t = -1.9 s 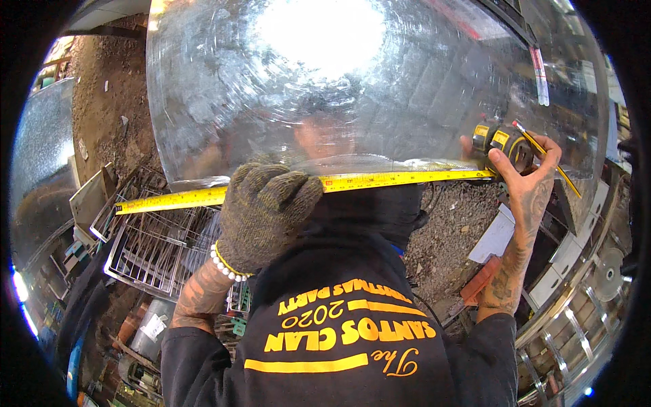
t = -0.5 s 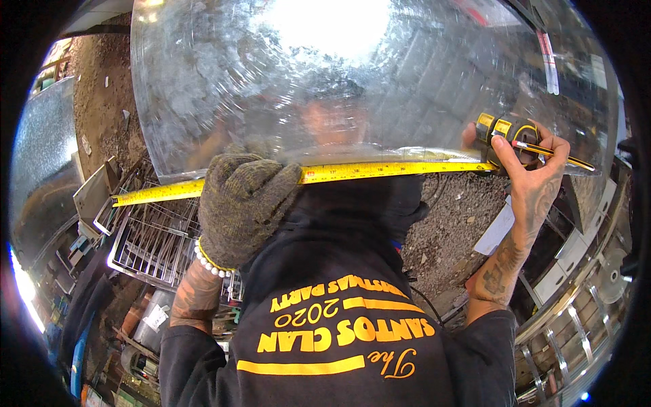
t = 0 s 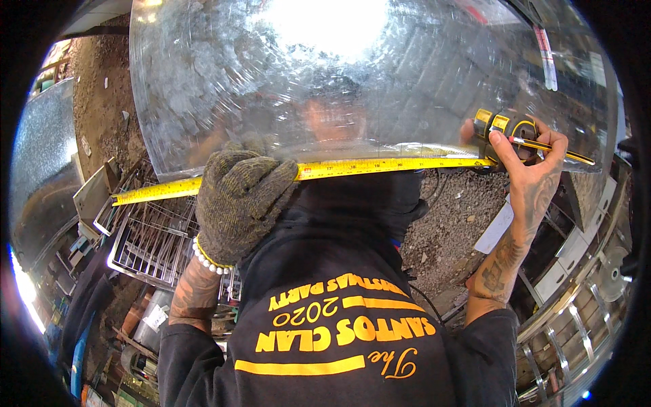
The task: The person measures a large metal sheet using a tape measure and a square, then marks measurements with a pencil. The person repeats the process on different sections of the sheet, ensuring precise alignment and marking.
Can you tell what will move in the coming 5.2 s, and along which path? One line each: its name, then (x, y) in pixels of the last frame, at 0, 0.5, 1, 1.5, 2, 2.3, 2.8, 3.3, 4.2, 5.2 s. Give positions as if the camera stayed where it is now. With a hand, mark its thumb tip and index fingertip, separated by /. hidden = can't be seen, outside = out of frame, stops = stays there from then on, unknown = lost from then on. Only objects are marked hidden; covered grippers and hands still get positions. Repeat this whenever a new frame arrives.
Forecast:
yellow and black pencil: (553, 151) (553, 150) (555, 150) (552, 145) (551, 143) (551, 143) (579, 178) (453, 150) (449, 157) (415, 174)
left hand: (282, 193)/(288, 165) (284, 191)/(290, 166) (281, 190)/(289, 163) (281, 188)/(289, 163) (282, 186)/(289, 161) (283, 184)/(290, 160) (286, 185)/(292, 162) (284, 190)/(300, 163) (292, 203)/(300, 167) (300, 196)/(305, 165)
right hand: (494, 131)/(535, 136) (494, 131)/(534, 136) (499, 135)/(537, 133) (494, 133)/(534, 126) (495, 129)/(532, 126) (496, 129)/(532, 124) (536, 146)/(566, 136) (435, 146)/(438, 130) (384, 157)/(385, 150) (341, 164)/(348, 158)

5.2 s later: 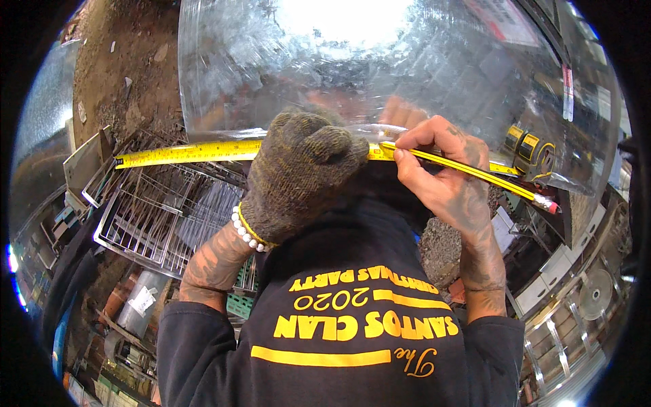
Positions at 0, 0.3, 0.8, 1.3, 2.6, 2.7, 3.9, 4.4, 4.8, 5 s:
yellow and black pencil: (472, 171) (471, 168) (470, 168) (469, 167) (470, 163) (478, 158) (424, 183) (453, 198) (477, 146) (462, 130)
left hand: (343, 179)/(358, 147) (340, 174)/(357, 146) (342, 173)/(360, 151) (340, 175)/(360, 149) (341, 174)/(360, 149) (341, 175)/(359, 148) (252, 165)/(256, 139) stops
right hand: (404, 151)/(411, 147) (404, 151)/(410, 146) (404, 151)/(408, 146) (403, 151)/(407, 146) (404, 149)/(407, 143) (411, 144)/(412, 137) (408, 169)/(410, 155) (428, 160)/(431, 140) (410, 125)/(400, 119) (387, 136)/(388, 130)

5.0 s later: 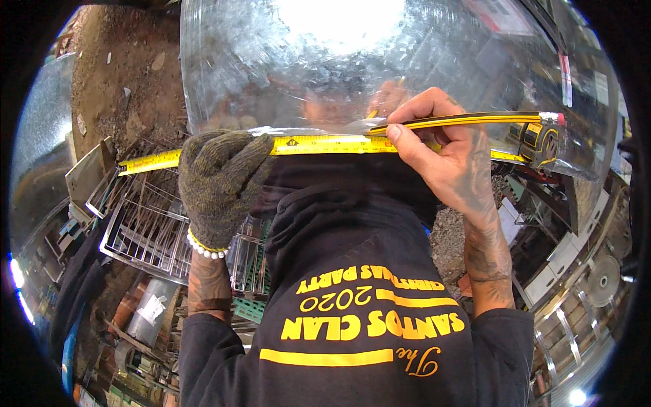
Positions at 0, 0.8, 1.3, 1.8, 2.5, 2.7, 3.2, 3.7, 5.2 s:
yellow and black pencil: (468, 119) (463, 123) (462, 122) (462, 123) (477, 114) (466, 119) (446, 117) (445, 117) (459, 97)
right hand: (395, 129)/(395, 123) (392, 134)/(394, 128) (392, 133)/(394, 130) (391, 134)/(393, 128) (408, 120)/(404, 109) (386, 129)/(387, 123) (366, 131)/(369, 127) (367, 131)/(370, 130) (385, 107)/(386, 105)

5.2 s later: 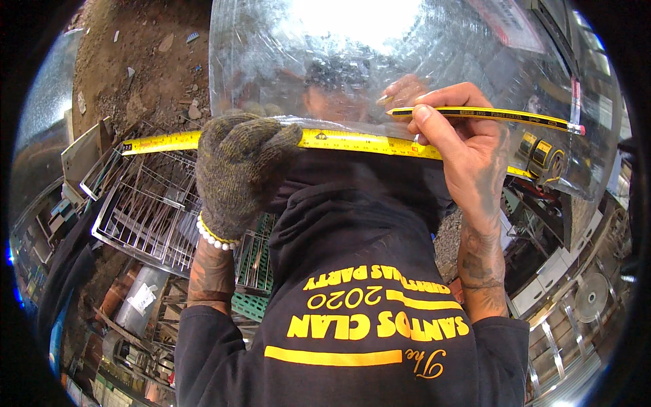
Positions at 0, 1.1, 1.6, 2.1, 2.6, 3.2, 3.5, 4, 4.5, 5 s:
yellow and black tape measure: (547, 161) (541, 165) (541, 161) (541, 161) (520, 152) (566, 166) (576, 184) (582, 190) (567, 165) (578, 145)
yellow and black pencil: (488, 113) (451, 130) (451, 124) (451, 122) (562, 167) (554, 164) (558, 181) (562, 185) (569, 170) (578, 135)
left hand: (282, 155)/(294, 132) (285, 162)/(297, 140) (286, 159)/(297, 136) (286, 154)/(296, 135) (284, 156)/(296, 136) (281, 160)/(287, 137) (272, 187)/(276, 163) (295, 182)/(297, 158) (212, 123)/(188, 101) (222, 133)/(209, 103)
right hand: (418, 113)/(418, 111) (370, 136)/(374, 134) (373, 131)/(374, 128) (370, 131)/(373, 129) (531, 116)/(523, 99) (535, 152)/(553, 137) (542, 162)/(558, 155) (543, 162)/(559, 160) (553, 151)/(566, 148) (565, 110)/(574, 116)

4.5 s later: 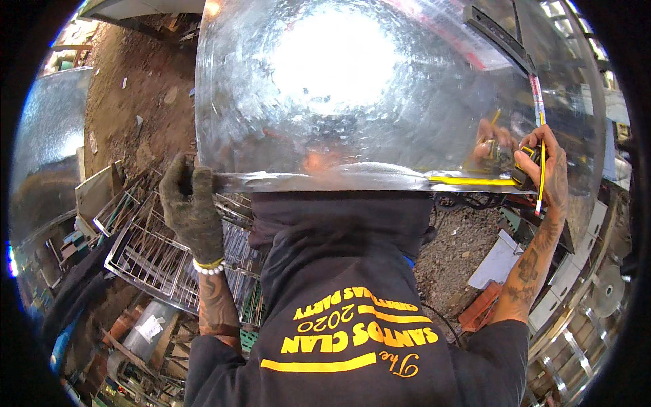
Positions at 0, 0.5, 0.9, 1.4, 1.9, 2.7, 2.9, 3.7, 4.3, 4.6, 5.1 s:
yellow and black tape measure: (528, 165) (535, 140) stops
yellow and black pencil: (542, 171) (551, 133) (534, 57) (543, 50) (400, 210) (412, 241) (397, 228) (384, 224) stops
metal try square with black handle: (498, 37) (498, 37) (505, 33) (497, 16) (349, 202) (321, 205) stops
left hand: (211, 172)/(191, 154) (221, 181)/(209, 156) (224, 179)/(211, 149) (222, 172)/(215, 144) (257, 223)/(265, 202) (305, 229)/(298, 202) (311, 225)/(309, 196) (304, 219)/(299, 198) (304, 227)/(303, 198) (303, 224)/(304, 198) (304, 219)/(300, 197)
right hand: (522, 157)/(536, 150) (533, 113)/(544, 116) (519, 56)/(520, 34) (526, 58)/(520, 29) (390, 221)/(383, 200) (390, 215)/(384, 217) (368, 201)/(360, 193) (350, 195)/(346, 188) stops

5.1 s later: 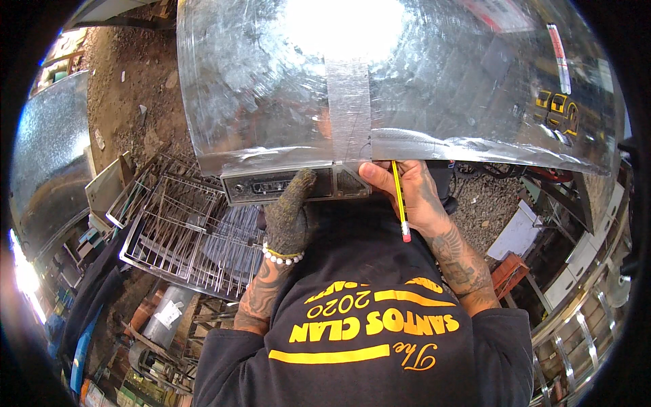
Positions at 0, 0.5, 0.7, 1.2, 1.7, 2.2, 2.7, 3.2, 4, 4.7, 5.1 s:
yellow and black pencil: (400, 199) (459, 226) (447, 176) (452, 222) (439, 248) (401, 195) (399, 185) (402, 184) (405, 184) (406, 192) (450, 181)
metal try square with black handle: (332, 180) (330, 180) (333, 178) (334, 179) (335, 181) (315, 180) (314, 181) (319, 182) stops
left hand: (312, 195)/(305, 171) (320, 206)/(307, 173) (321, 210)/(310, 172) (316, 209)/(311, 171) (325, 211)/(306, 176) (310, 196)/(293, 168) (307, 201)/(291, 173) (319, 209)/(295, 177) (321, 214)/(292, 177) stops
right hand: (360, 166)/(357, 164) (422, 207)/(424, 201) (426, 160)/(431, 154) (429, 204)/(433, 203) (415, 233)/(420, 231) (357, 179)/(347, 172) (350, 170)/(341, 160) (354, 170)/(343, 166) (354, 169)/(343, 164) (361, 184)/(359, 187) (442, 176)/(447, 173)

